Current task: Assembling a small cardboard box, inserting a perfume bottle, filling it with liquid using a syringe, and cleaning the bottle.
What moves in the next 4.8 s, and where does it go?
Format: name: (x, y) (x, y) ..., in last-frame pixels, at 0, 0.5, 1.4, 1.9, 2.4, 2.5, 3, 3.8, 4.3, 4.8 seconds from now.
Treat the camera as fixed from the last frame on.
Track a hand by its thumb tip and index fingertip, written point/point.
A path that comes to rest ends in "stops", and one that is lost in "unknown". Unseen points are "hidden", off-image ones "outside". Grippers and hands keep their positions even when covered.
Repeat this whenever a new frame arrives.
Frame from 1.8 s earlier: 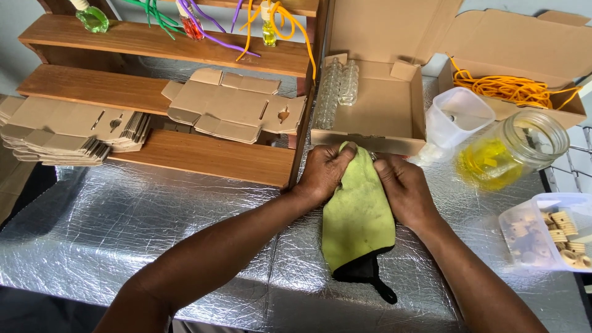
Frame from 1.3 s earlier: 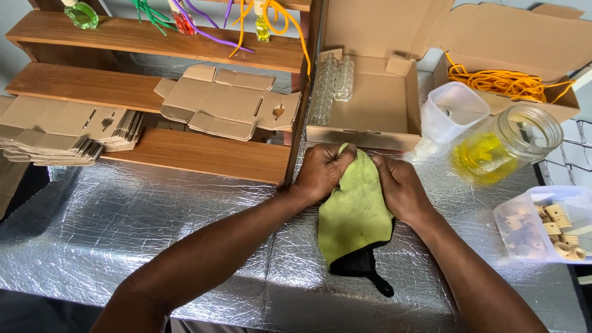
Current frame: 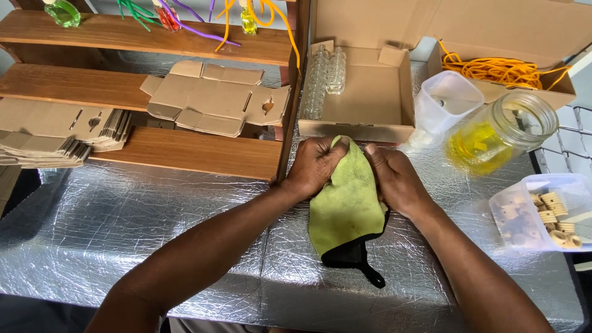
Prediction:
green cloth with black trim: (346, 207) (344, 205) (345, 207) (346, 205) (345, 213) (347, 224) (260, 259) (246, 235) stops
small clear glass perfume bottle: hidden hidden (366, 148) (378, 142) (390, 137) (387, 138) (362, 147) (354, 170) stops
small white plastic stopper: hidden hidden hidden hidden hidden hidden hidden (360, 166) (408, 153) hidden
left hand: (346, 141)/(338, 165) (339, 137)/(334, 161) (345, 137)/(341, 161) (345, 140)/(339, 164) (353, 162)/(341, 185) (367, 187)/(353, 205) (247, 229)/(213, 256) (336, 176)/(343, 163) (350, 182)/(349, 165) (348, 182)/(345, 166)
right hand: (371, 142)/(369, 180) (368, 162)/(360, 146) (363, 153)/(362, 134) (370, 152)/(358, 149) (401, 134)/(389, 129) (400, 133)/(387, 128) (367, 159)/(365, 145) (364, 183)/(365, 174) (420, 143)/(412, 120) (445, 101)/(428, 95)

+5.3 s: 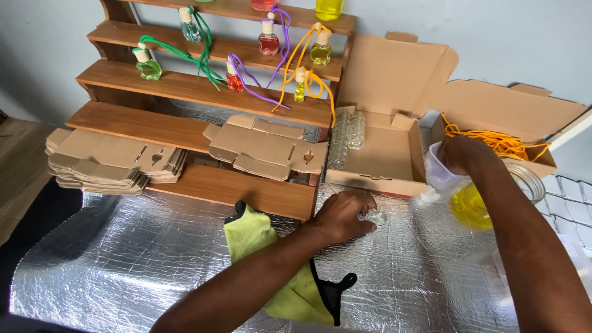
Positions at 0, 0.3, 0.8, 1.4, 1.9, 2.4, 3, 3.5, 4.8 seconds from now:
small clear glass perfume bottle: (375, 218) (380, 220) (390, 224) stops
clear plastic syringe: hidden (481, 133) (542, 148) (525, 170) hidden hidden hidden hidden hidden
left hand: (374, 229)/(374, 211) (386, 230)/(380, 195) (479, 171)/(492, 156) (524, 187)/(518, 176) (509, 182)/(504, 183) (515, 182)/(510, 178) (508, 185)/(507, 181) (510, 182)/(508, 185) (508, 185)/(510, 186)
right hand: (446, 165)/(444, 164) (496, 150)/(491, 147) (548, 156)/(546, 122) (518, 170)/(536, 162) (527, 184)/(527, 184) (529, 186)/(527, 187) (526, 190)/(524, 189) (517, 189)/(526, 184) (536, 194)/(530, 189)

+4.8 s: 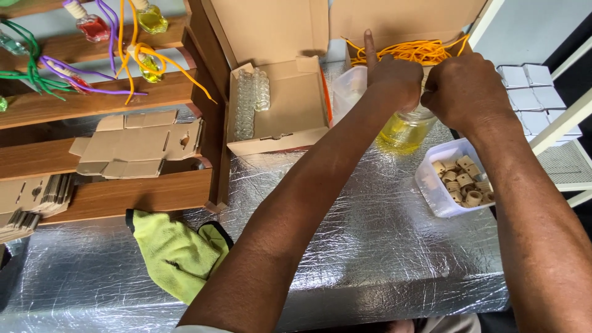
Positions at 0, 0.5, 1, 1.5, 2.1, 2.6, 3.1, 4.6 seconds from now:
small clear glass perfume bottle: (281, 181) (281, 181) (281, 181) (281, 181) (281, 181) (281, 181) (277, 168) (290, 170)
clear plastic syringe: hidden (428, 83) (431, 93) (435, 78) (449, 79) (456, 84) (341, 107) (316, 129)
left hand: (407, 97)/(412, 97) (406, 100)/(415, 93) (424, 110)/(422, 98) (428, 88)/(420, 88) (338, 126)/(333, 115) (290, 188)/(287, 165) (288, 173)/(284, 167) (301, 177)/(299, 162)
right hand: (433, 98)/(430, 94) (446, 86)/(441, 82) (454, 72)/(452, 66) (426, 89)/(458, 43) (442, 85)/(479, 30) (452, 81)/(496, 34) (339, 94)/(361, 75) (310, 132)/(340, 92)

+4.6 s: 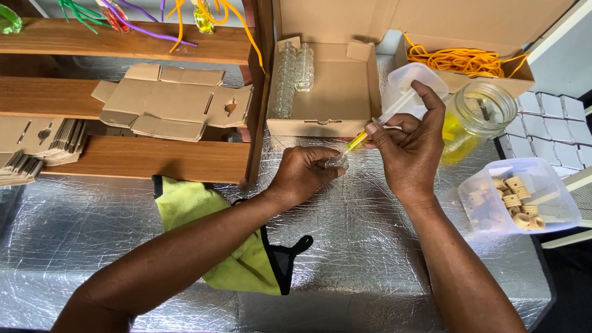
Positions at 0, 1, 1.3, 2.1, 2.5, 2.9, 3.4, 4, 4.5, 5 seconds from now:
right hand: (371, 125)/(417, 87) (369, 135)/(410, 88) (371, 134)/(408, 88) (372, 135)/(406, 87) (364, 131)/(400, 87) stops

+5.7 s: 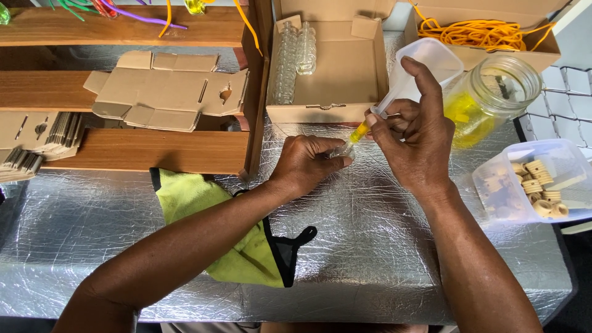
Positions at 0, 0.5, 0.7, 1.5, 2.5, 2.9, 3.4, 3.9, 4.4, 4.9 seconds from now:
right hand: (370, 113)/(406, 64) (369, 113)/(404, 65) (369, 113)/(404, 66) (369, 113)/(402, 67) (369, 114)/(400, 69) (368, 114)/(399, 69) stops

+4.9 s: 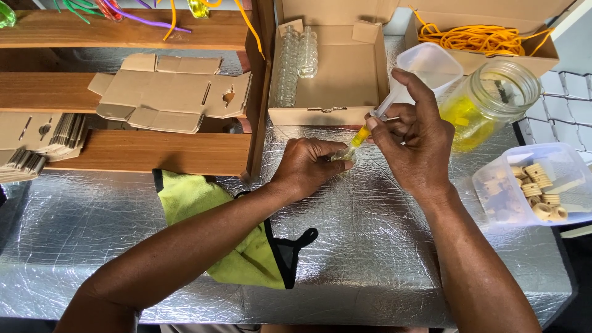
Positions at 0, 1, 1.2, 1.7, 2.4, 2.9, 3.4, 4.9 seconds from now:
right hand: (371, 118)/(397, 75) (369, 120)/(392, 79) (366, 124)/(390, 84) (371, 121)/(397, 81) (366, 122)/(391, 83) (368, 119)/(389, 82) (367, 120)/(389, 82) (366, 121)/(387, 86)

